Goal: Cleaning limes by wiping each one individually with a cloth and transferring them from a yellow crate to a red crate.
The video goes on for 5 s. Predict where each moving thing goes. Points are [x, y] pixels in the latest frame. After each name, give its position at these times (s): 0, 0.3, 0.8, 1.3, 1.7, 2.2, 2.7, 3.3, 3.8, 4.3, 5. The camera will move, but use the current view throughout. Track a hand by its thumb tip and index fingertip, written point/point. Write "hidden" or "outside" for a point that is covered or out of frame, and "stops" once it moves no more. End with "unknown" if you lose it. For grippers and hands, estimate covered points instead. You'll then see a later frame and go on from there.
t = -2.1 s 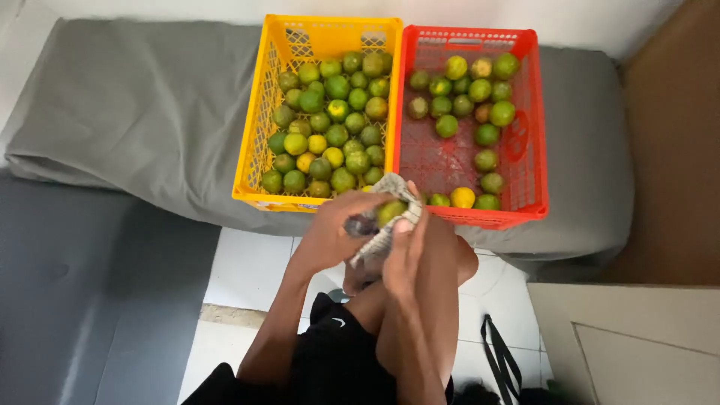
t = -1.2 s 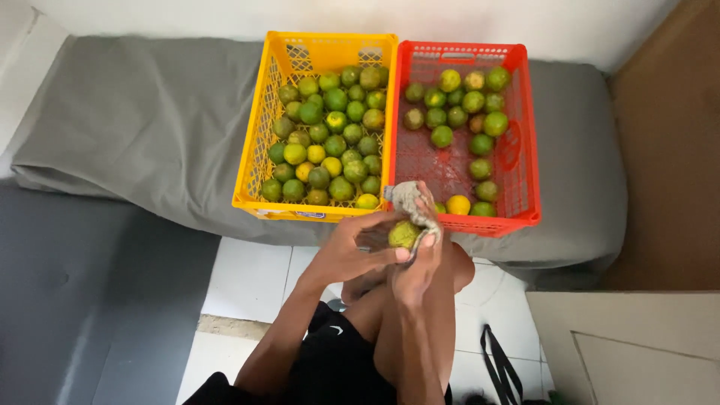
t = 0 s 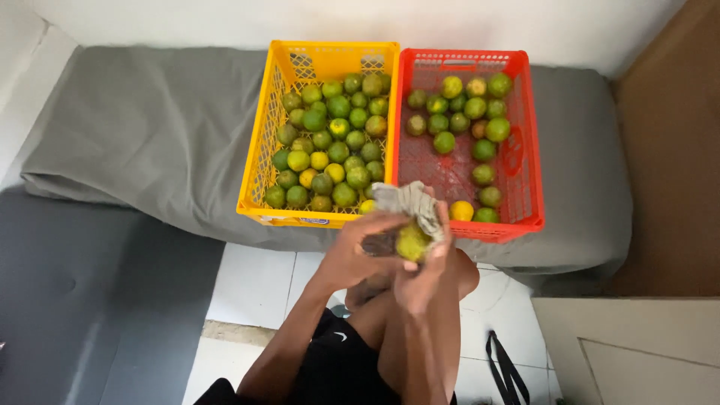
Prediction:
yellow-green lime: [412, 242] [392, 203] [392, 224] [415, 234] [395, 221] [401, 230] [404, 217] [387, 237] [386, 227] [385, 220] [379, 221]
checkered cloth: [412, 216] [396, 225] [408, 235] [416, 245] [398, 238] [413, 227] [403, 233] [393, 229] [387, 239] [386, 234] [384, 242]
left hand: [410, 266]/[408, 218] [399, 227]/[388, 183] [390, 240]/[392, 201] [413, 258]/[411, 210] [401, 243]/[397, 200] [402, 246]/[406, 204] [404, 242]/[399, 195] [389, 256]/[395, 210] [386, 249]/[387, 205] [387, 248]/[384, 198] [378, 244]/[379, 199]
right hand: [438, 239]/[444, 194] [381, 222]/[418, 202] [422, 243]/[405, 229] [433, 236]/[441, 205] [420, 217]/[426, 195] [427, 232]/[429, 199] [431, 224]/[412, 195] [416, 216]/[400, 194] [406, 228]/[401, 199] [393, 231]/[397, 193] [398, 229]/[391, 193]

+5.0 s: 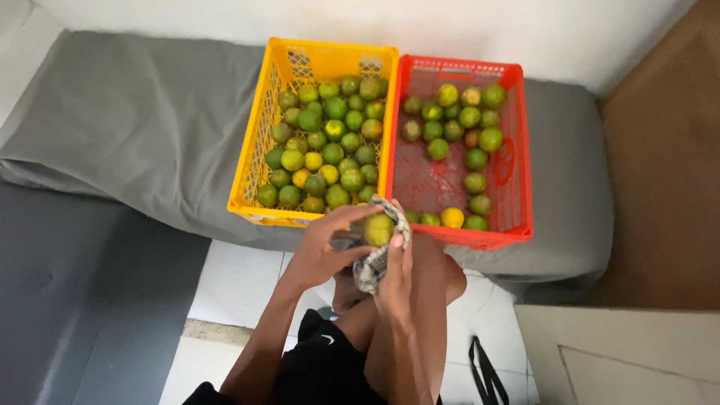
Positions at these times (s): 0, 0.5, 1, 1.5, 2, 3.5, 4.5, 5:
yellow-green lime: [378, 230] [393, 254] [390, 234] [385, 219] [382, 229] [376, 217] [397, 239] [399, 230]
checkered cloth: [382, 250] [401, 251] [386, 256] [383, 246] [383, 232] [372, 240] [390, 261] [383, 269]
left hand: [376, 252]/[379, 207] [387, 282]/[392, 239] [386, 262]/[388, 219] [387, 237]/[383, 202] [379, 251]/[383, 212] [377, 238]/[377, 205] [392, 262]/[397, 223] [402, 251]/[401, 206]
right hand: [397, 238]/[390, 203] [418, 247]/[394, 222] [412, 240]/[397, 215] [387, 224]/[401, 192] [387, 232]/[399, 206] [380, 235]/[397, 201] [423, 233]/[397, 222] [405, 238]/[383, 229]

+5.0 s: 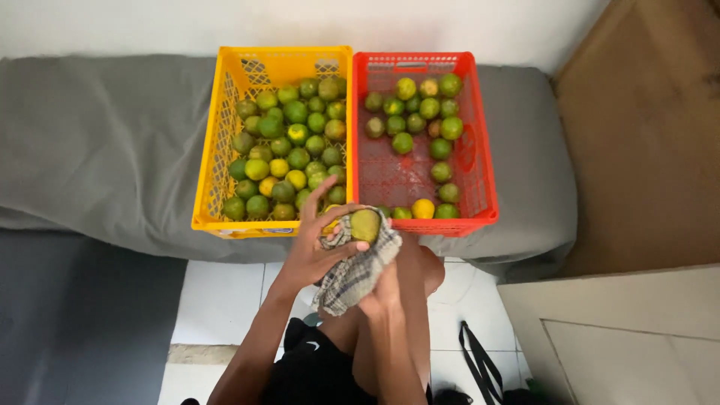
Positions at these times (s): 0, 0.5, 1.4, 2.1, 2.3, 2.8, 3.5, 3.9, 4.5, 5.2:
yellow-green lime: [364, 225] [350, 210] [364, 249] [358, 225] [362, 237] [356, 226] hidden hidden [342, 220] [348, 231]
checkered cloth: [358, 266] [348, 234] [365, 242] [352, 246] [358, 256] [361, 235] [363, 228] [369, 230] [350, 247] [340, 238]
left hand: [369, 245]/[364, 202] [346, 234]/[349, 197] [368, 274]/[371, 231] [351, 258]/[348, 212] [359, 253]/[360, 210] [363, 249]/[358, 210] [357, 244]/[356, 207] [354, 251]/[357, 221] [344, 246]/[329, 201] [351, 254]/[345, 210]
right hand: [375, 232]/[354, 227] [354, 242]/[367, 204] [385, 226]/[373, 213] [364, 243]/[373, 209] [394, 227]/[380, 205] [357, 226]/[367, 196] [365, 222]/[382, 207] [366, 234]/[383, 211] [369, 219]/[352, 214] [385, 242]/[364, 224]

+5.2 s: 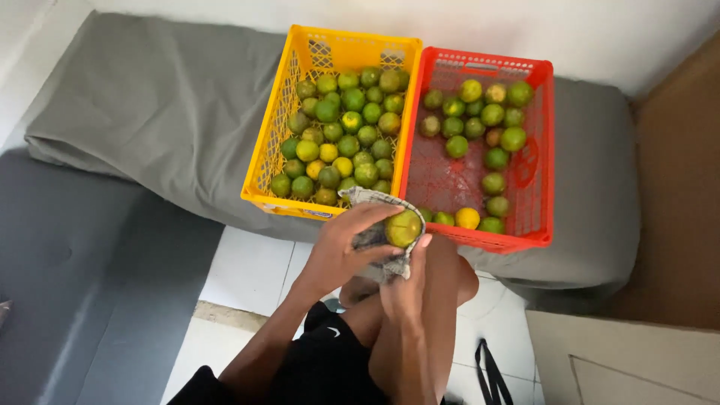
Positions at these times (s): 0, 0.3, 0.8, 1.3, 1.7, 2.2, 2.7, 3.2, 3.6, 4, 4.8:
yellow-green lime: [403, 227] [404, 227] [402, 238] hidden hidden hidden [397, 234] [388, 224] [383, 221] [383, 238] [394, 250]
checkered cloth: [385, 232] [407, 220] [396, 225] [384, 233] [387, 237] [393, 238] [391, 239] [386, 224] [385, 229] [382, 226] [390, 213]
left hand: [402, 252]/[403, 205] [403, 252]/[403, 210] [402, 262]/[409, 221] [377, 249]/[383, 205] [383, 258]/[391, 220] [384, 275]/[397, 239] [401, 254]/[395, 210] [398, 249]/[392, 205] [389, 239]/[387, 201] [389, 259]/[388, 220] [398, 272]/[400, 227]
right hand: [433, 244]/[410, 222] [427, 228]/[394, 229] [418, 230]/[399, 234] [408, 246]/[394, 211] [416, 234]/[404, 207] [424, 238]/[409, 224] [416, 225]/[399, 208] [404, 232]/[417, 198] [413, 237]/[413, 194] [393, 225]/[395, 199] [415, 240]/[405, 215]

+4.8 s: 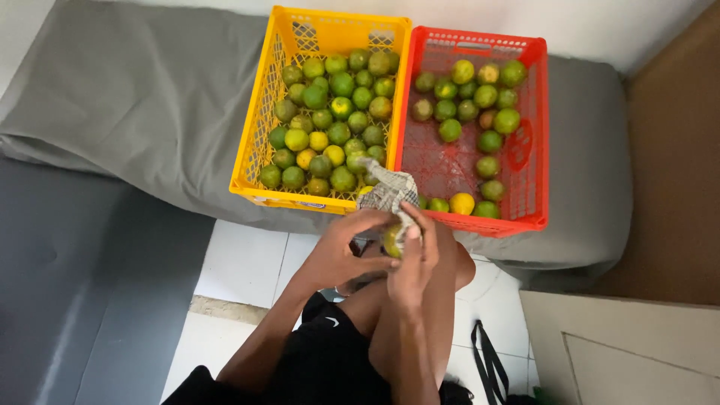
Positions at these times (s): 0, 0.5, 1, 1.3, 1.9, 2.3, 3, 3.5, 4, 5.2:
yellow-green lime: [395, 240] [401, 229] [390, 227] [389, 222] [381, 225] [382, 230] [394, 208] [394, 224] [402, 228] [372, 214]
checkered cloth: [389, 201] [387, 231] [381, 237] [383, 242] [386, 214] [389, 212] [388, 231] [377, 248] [383, 250] [379, 212]
left hand: [399, 263]/[400, 216] [400, 251]/[393, 207] [392, 245]/[393, 205] [399, 239]/[392, 200] [385, 238]/[377, 209] [384, 251]/[384, 210] [400, 226]/[387, 183] [397, 241]/[398, 199] [402, 254]/[404, 204] [383, 236]/[380, 191]
right hand: [416, 229]/[405, 203] [427, 210]/[395, 207] [415, 197]/[397, 201] [376, 217]/[397, 198] [392, 226]/[390, 197] [397, 226]/[393, 198] [414, 228]/[419, 193] [417, 212]/[394, 204] [417, 212]/[390, 211] [385, 225]/[380, 198]

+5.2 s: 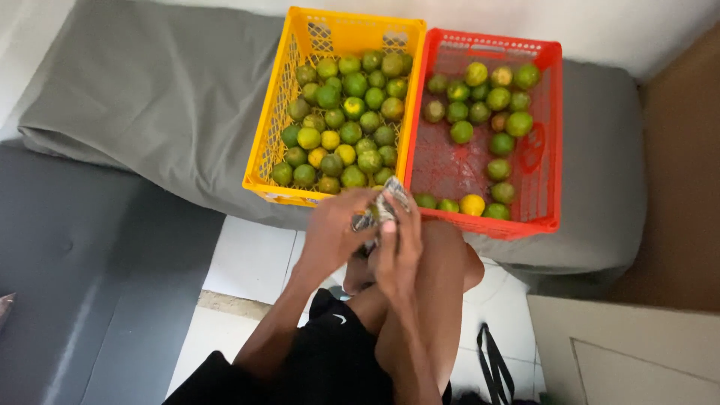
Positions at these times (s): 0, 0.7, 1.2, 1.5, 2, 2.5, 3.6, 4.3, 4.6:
yellow-green lime: [378, 210] [413, 211] [405, 190] [394, 176] [330, 57] [318, 50] stops
checkered cloth: [385, 208] [415, 229] [399, 227] [394, 229] [399, 222] [404, 222] [411, 265] [444, 240] [457, 235]
bright green lime: [461, 132] [461, 132] [461, 132] [461, 132] [461, 132] [461, 132] [485, 135] [512, 121] [466, 117]
left hand: [388, 232]/[386, 187] [416, 237]/[406, 189] [411, 214]/[396, 169] [404, 197]/[386, 153] [315, 51]/[335, 63] [311, 51]/[335, 60] [464, 144]/[476, 123] [490, 133]/[490, 106] [458, 145]/[449, 98]
right hand: [390, 221]/[386, 195] [451, 222]/[424, 197] [448, 217]/[415, 197] [439, 211]/[413, 192] [447, 211]/[417, 191] [449, 213]/[421, 195] [476, 252]/[455, 248] [464, 249]/[461, 228] [458, 243]/[450, 219]

